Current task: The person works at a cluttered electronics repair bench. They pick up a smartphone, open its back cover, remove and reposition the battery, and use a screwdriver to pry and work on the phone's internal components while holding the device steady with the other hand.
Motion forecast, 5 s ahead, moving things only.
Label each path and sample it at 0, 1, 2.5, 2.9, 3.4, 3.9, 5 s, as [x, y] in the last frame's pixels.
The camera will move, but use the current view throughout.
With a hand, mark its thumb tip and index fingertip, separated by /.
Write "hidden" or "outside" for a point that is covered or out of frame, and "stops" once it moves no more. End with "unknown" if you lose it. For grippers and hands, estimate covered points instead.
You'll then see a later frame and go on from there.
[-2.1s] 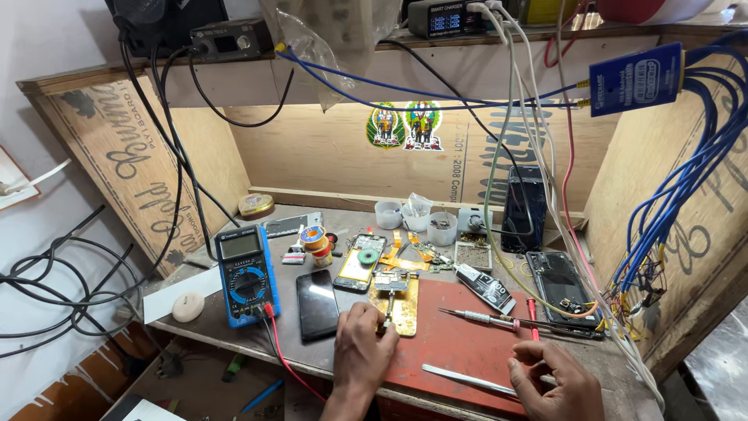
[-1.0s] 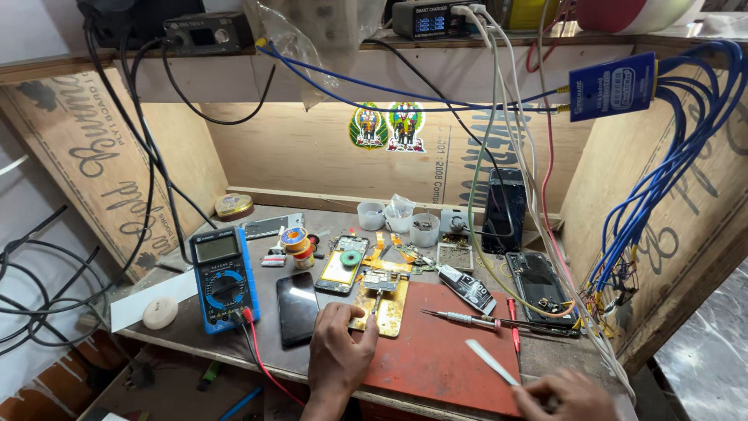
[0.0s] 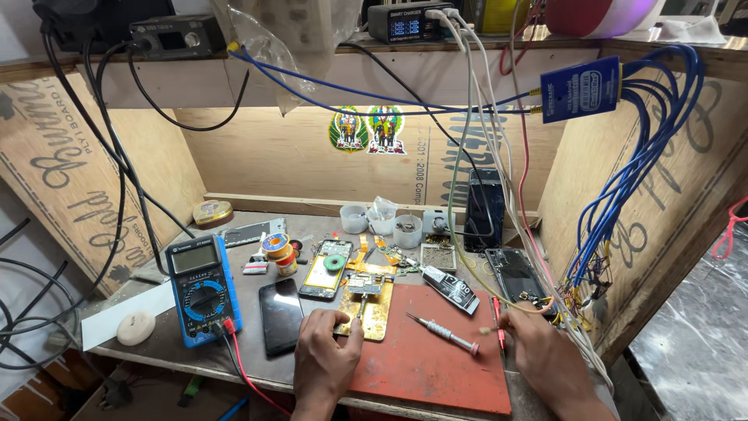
silver tweezers: hidden [507, 380] hidden hidden [509, 338] [554, 356] [554, 356]
dark metal tweezers: hidden hidden hidden [484, 321] [510, 331] [530, 353] hidden
right hand: [512, 332]/[506, 324] [504, 363]/[498, 344] [509, 362]/[500, 351] [495, 353]/[496, 333] [511, 350]/[518, 330] [441, 364]/[450, 357] [461, 319]/[469, 291]

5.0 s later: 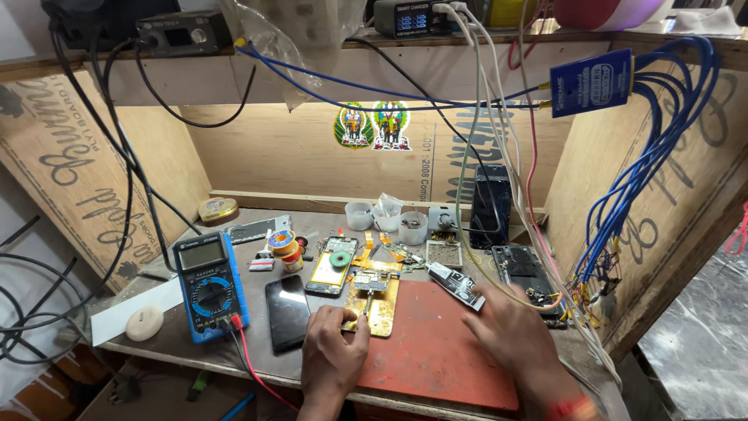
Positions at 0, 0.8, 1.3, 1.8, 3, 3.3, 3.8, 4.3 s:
black and white glue tube: [456, 285] [392, 253] [352, 221] [367, 202] stops
black smartphone: [490, 209] [490, 209] [490, 209] [490, 209] [490, 209] [490, 209] [527, 167] [544, 156]
left hand: [361, 319]/[352, 321] [364, 322]/[354, 324] [368, 324]/[358, 327] [372, 321]/[362, 323] [374, 314]/[366, 313] stops
right hand: [469, 320]/[477, 292] [399, 276]/[414, 263] [366, 240]/[371, 227] [418, 199]/[428, 194] [472, 253]/[474, 244] [480, 239]/[487, 233] [488, 216]/[528, 198] [498, 189]/[540, 168]

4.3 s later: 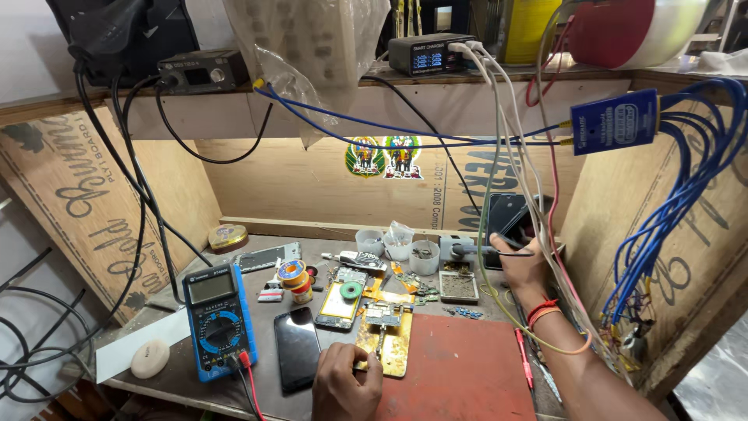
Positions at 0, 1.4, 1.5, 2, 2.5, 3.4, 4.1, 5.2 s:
black smartphone: [518, 228] [456, 334] [457, 334] [453, 335] [458, 337] [462, 341] [463, 342] [481, 334]
black phone back cover: [518, 228] [445, 325] [444, 325] [442, 327] [444, 330] [447, 334] [447, 336] [430, 324]
left hand: [370, 358]/[364, 357] [425, 359]/[416, 335] [441, 376]/[443, 348] [440, 393]/[440, 355] [437, 395]/[437, 357] [434, 400]/[433, 361] [436, 391]/[438, 356] [414, 367]/[418, 332]
right hand: [492, 236]/[531, 218] [455, 339]/[449, 312] [456, 340]/[449, 311] [447, 349]/[451, 310] [443, 360]/[455, 298] [437, 363]/[464, 290] [445, 368]/[464, 291] [493, 325]/[464, 321]

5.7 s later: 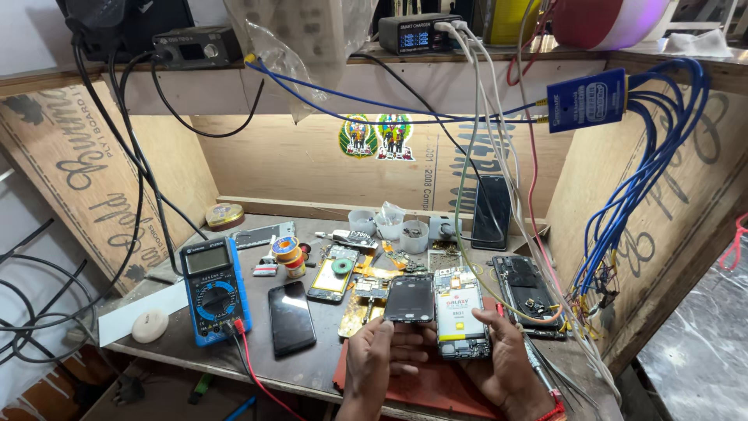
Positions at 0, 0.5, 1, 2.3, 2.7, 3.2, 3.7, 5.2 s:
black smartphone: [460, 313] [461, 315] [462, 315] [470, 307] [466, 307] [464, 307] [462, 310] [440, 329]
black phone back cover: [410, 299] [409, 287] [411, 286] [402, 284] [324, 298] [297, 309] [319, 305] [324, 309]
white phone battery: [459, 315] [460, 316] [461, 316] [468, 307] [465, 308] [463, 309] [460, 311] [440, 333]
left hand: [386, 319]/[411, 324] [388, 312]/[403, 322] [393, 312]/[399, 315] [381, 327]/[389, 303] [312, 361]/[313, 328] [295, 365]/[298, 336] [307, 350]/[313, 327] [416, 320]/[407, 310]
right hand: [478, 309]/[447, 304] [476, 309]/[443, 295] [477, 310]/[446, 296] [484, 303]/[453, 285] [481, 303]/[451, 283] [479, 304]/[451, 285] [476, 308]/[453, 285] [462, 321]/[434, 322]

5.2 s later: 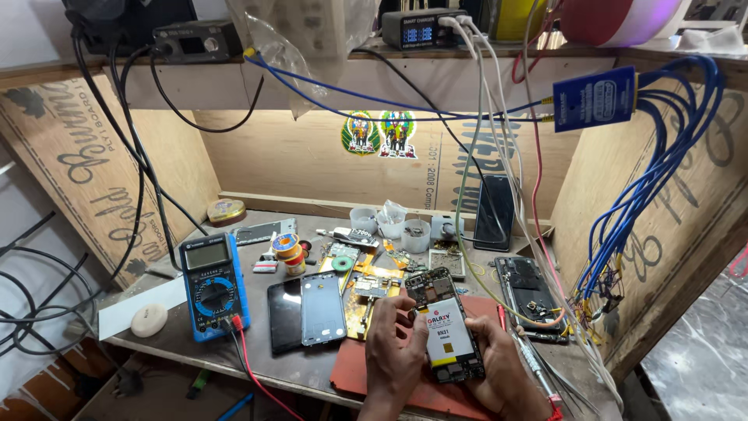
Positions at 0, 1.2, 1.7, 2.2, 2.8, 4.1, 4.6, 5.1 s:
black smartphone: [445, 326] [445, 320] [446, 310] [447, 303] [451, 303] [459, 294] [466, 288] [474, 284]
white phone battery: [445, 331] [444, 327] [447, 319] [447, 318] [451, 315] [457, 308] [459, 304] [357, 259]
left hand: [421, 317]/[412, 307] [423, 307]/[420, 298] [423, 297]/[417, 288] [425, 291]/[420, 283] [427, 292]/[424, 281] [427, 286]/[424, 282] [431, 290]/[424, 273] [352, 245]/[351, 232]
right hand: [468, 318]/[440, 319] [467, 317]/[434, 305] [464, 308]/[437, 295] [467, 303]/[433, 284] [472, 302]/[436, 287] [485, 289]/[448, 292] [491, 279]/[454, 286] [499, 276]/[460, 266]

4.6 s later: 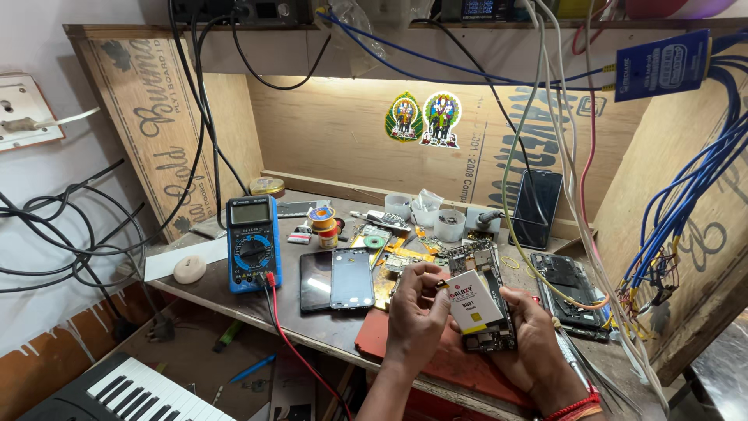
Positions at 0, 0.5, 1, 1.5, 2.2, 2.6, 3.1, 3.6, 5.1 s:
black smartphone: [480, 296] [489, 293] [486, 293] [485, 290] [468, 305] [468, 307] [467, 311] [465, 309] [481, 292]
white phone battery: [471, 302] [377, 251] [353, 258] [352, 271] stops
left hand: [445, 291]/[440, 275] [374, 241]/[374, 229] [341, 262]/[339, 260] [334, 281]/[342, 272] [439, 282]/[426, 264] [443, 287]/[431, 268] [441, 290]/[431, 269] [438, 288]/[430, 269] [438, 294]/[439, 292]
right hand: [507, 289]/[469, 292] [515, 286]/[477, 274] [511, 285]/[472, 274] [510, 282]/[470, 274] [493, 298]/[458, 298] [492, 303]/[463, 306] [486, 309]/[445, 295] [485, 310]/[446, 295] [504, 286]/[474, 284]

